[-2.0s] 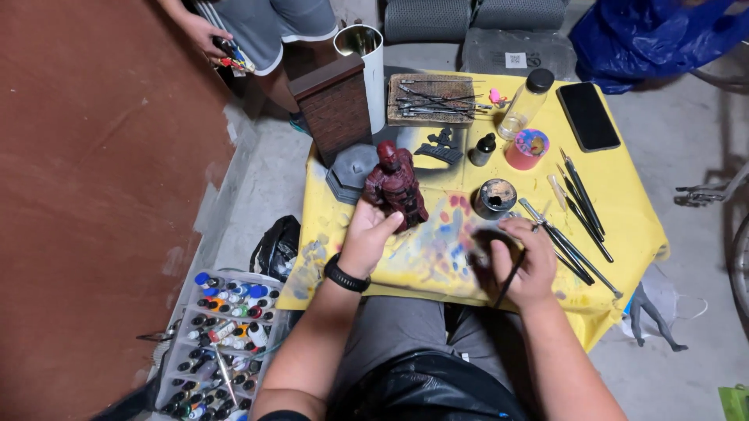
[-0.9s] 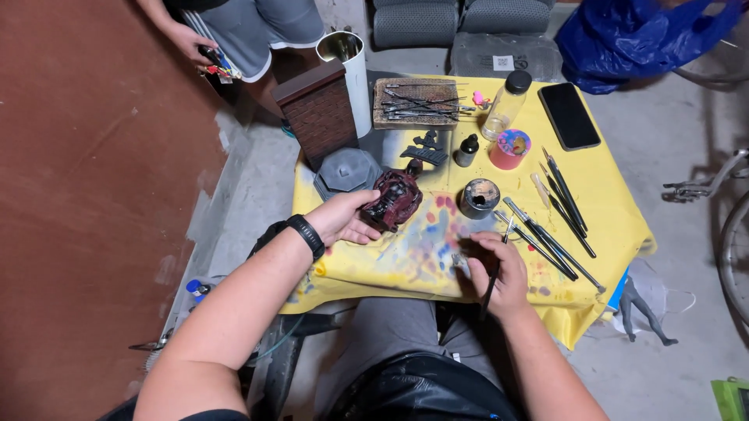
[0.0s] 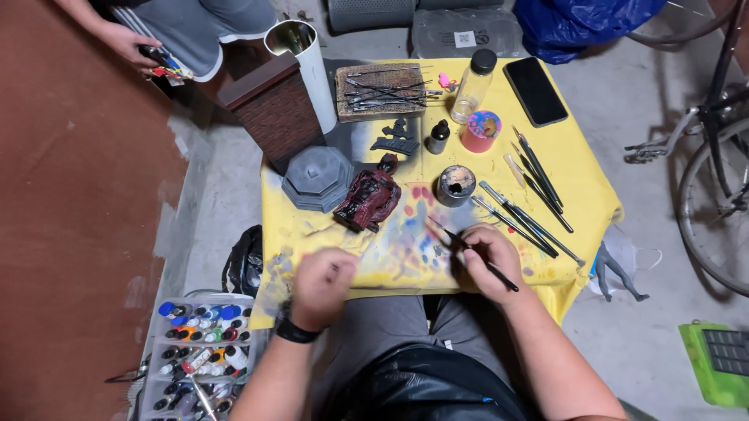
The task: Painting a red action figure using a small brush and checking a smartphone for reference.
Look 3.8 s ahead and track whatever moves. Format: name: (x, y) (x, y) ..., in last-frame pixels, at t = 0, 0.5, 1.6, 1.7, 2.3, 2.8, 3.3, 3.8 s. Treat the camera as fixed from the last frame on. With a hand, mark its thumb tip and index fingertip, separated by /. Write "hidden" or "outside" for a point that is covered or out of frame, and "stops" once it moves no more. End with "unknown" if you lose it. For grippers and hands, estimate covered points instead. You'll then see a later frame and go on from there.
black-handled paintbrush: (473, 254) (447, 227) (456, 237) stops
black smartphone: (535, 91) (535, 91) (530, 90) (529, 88) (532, 88) (533, 90) (571, 89) (487, 150)
left hand: (357, 257)/(359, 255) (431, 275)/(427, 279) (417, 277)/(421, 281) (418, 278)/(422, 281) (419, 278)/(426, 280) (415, 277)/(422, 280) (456, 241)/(466, 215) (450, 155)/(472, 150)
right hand: (468, 247)/(469, 240) (461, 255)/(450, 237) (518, 110)/(552, 104) (512, 108)/(554, 97) (522, 106)/(558, 91) (522, 106)/(555, 99) (541, 125)/(587, 91) (459, 191)/(512, 133)

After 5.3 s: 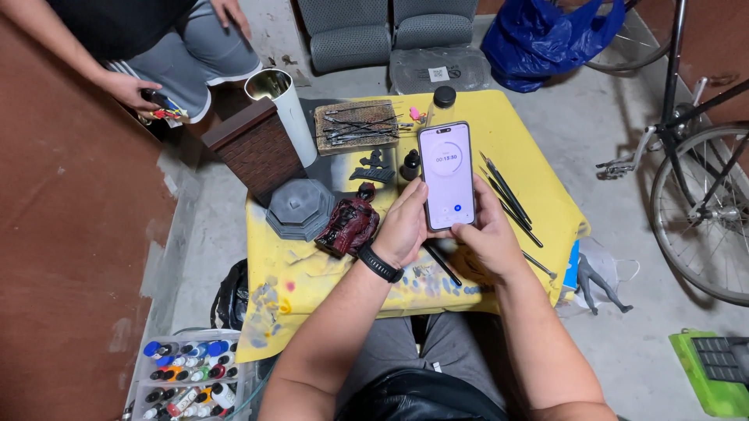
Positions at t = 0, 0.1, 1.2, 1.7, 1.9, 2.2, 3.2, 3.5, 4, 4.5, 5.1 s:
black smartphone: (448, 177) (448, 177) (448, 181) (449, 181) (450, 182) (446, 187) (430, 223) (431, 225) (437, 228) stops
left hand: (425, 183)/(440, 172) (425, 184)/(440, 173) (426, 192)/(441, 178) (427, 194)/(438, 179) (427, 195)/(439, 179) (423, 197)/(439, 184) (402, 228)/(426, 217) (402, 232)/(426, 219) (404, 234)/(429, 220) (405, 233)/(432, 218) (408, 241)/(432, 218)
right hand: (454, 227)/(467, 172) (453, 225)/(467, 172) (465, 228)/(466, 178) (446, 225)/(465, 177) (452, 220)/(468, 176) (457, 214)/(462, 176) (463, 221)/(468, 196) (443, 228)/(448, 200) (431, 233)/(436, 198) (459, 230)/(477, 191) (455, 231)/(452, 211)

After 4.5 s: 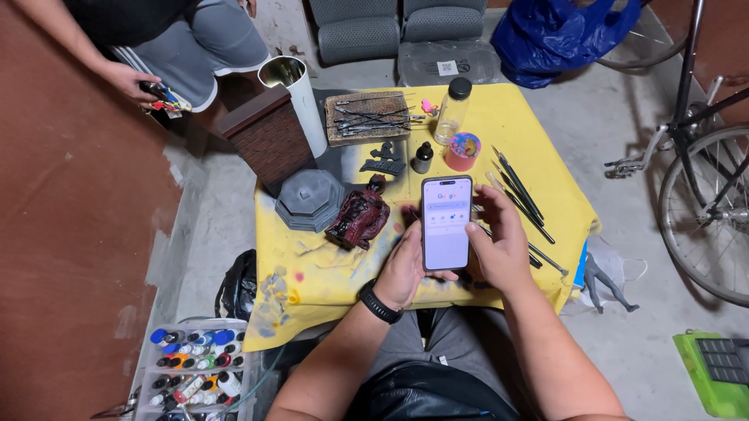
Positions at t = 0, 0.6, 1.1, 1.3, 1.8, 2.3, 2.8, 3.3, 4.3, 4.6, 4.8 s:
left hand: (414, 228)/(441, 214) (418, 236)/(441, 214) (426, 233)/(437, 204) (439, 255)/(437, 205) (435, 244)/(437, 204) (439, 248)/(435, 209) (437, 243)/(438, 211) (435, 246)/(434, 209) (440, 255)/(434, 214) (436, 249)/(434, 211) (429, 243)/(434, 212)
right hand: (468, 226)/(488, 187) (464, 227)/(461, 207) (457, 247)/(461, 209) (452, 250)/(460, 210) (448, 245)/(463, 205) (447, 259)/(459, 206) (458, 241)/(464, 207) (461, 247)/(459, 210) (465, 215)/(460, 213) stops

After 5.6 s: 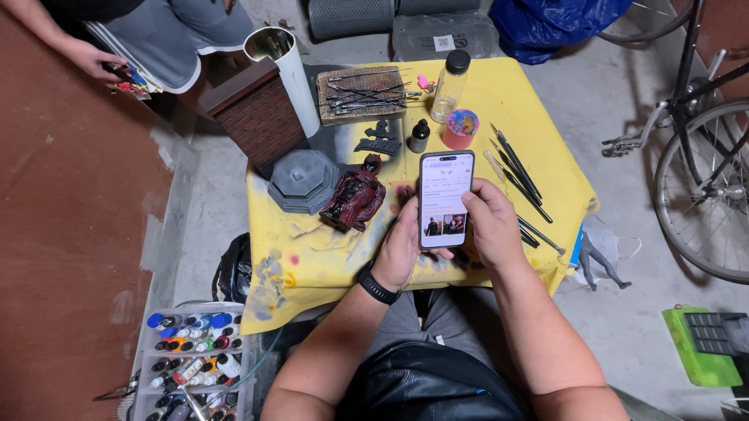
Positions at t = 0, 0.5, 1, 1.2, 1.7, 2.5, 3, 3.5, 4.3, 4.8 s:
left hand: (410, 211)/(436, 189) (401, 207)/(435, 185) (402, 202)/(437, 181) (403, 202)/(438, 183) (402, 201)/(438, 181) (407, 209)/(439, 188) (401, 209)/(434, 188) (413, 214)/(440, 189) (432, 230)/(425, 181) (441, 230)/(428, 182)
right hand: (468, 194)/(457, 188) (474, 195)/(458, 187) (455, 213)/(452, 192) (460, 210)/(455, 193) (456, 221)/(452, 192) (461, 194)/(459, 177) (449, 218)/(452, 170) (463, 184)/(460, 173) (446, 236)/(451, 185) (457, 223)/(455, 188)

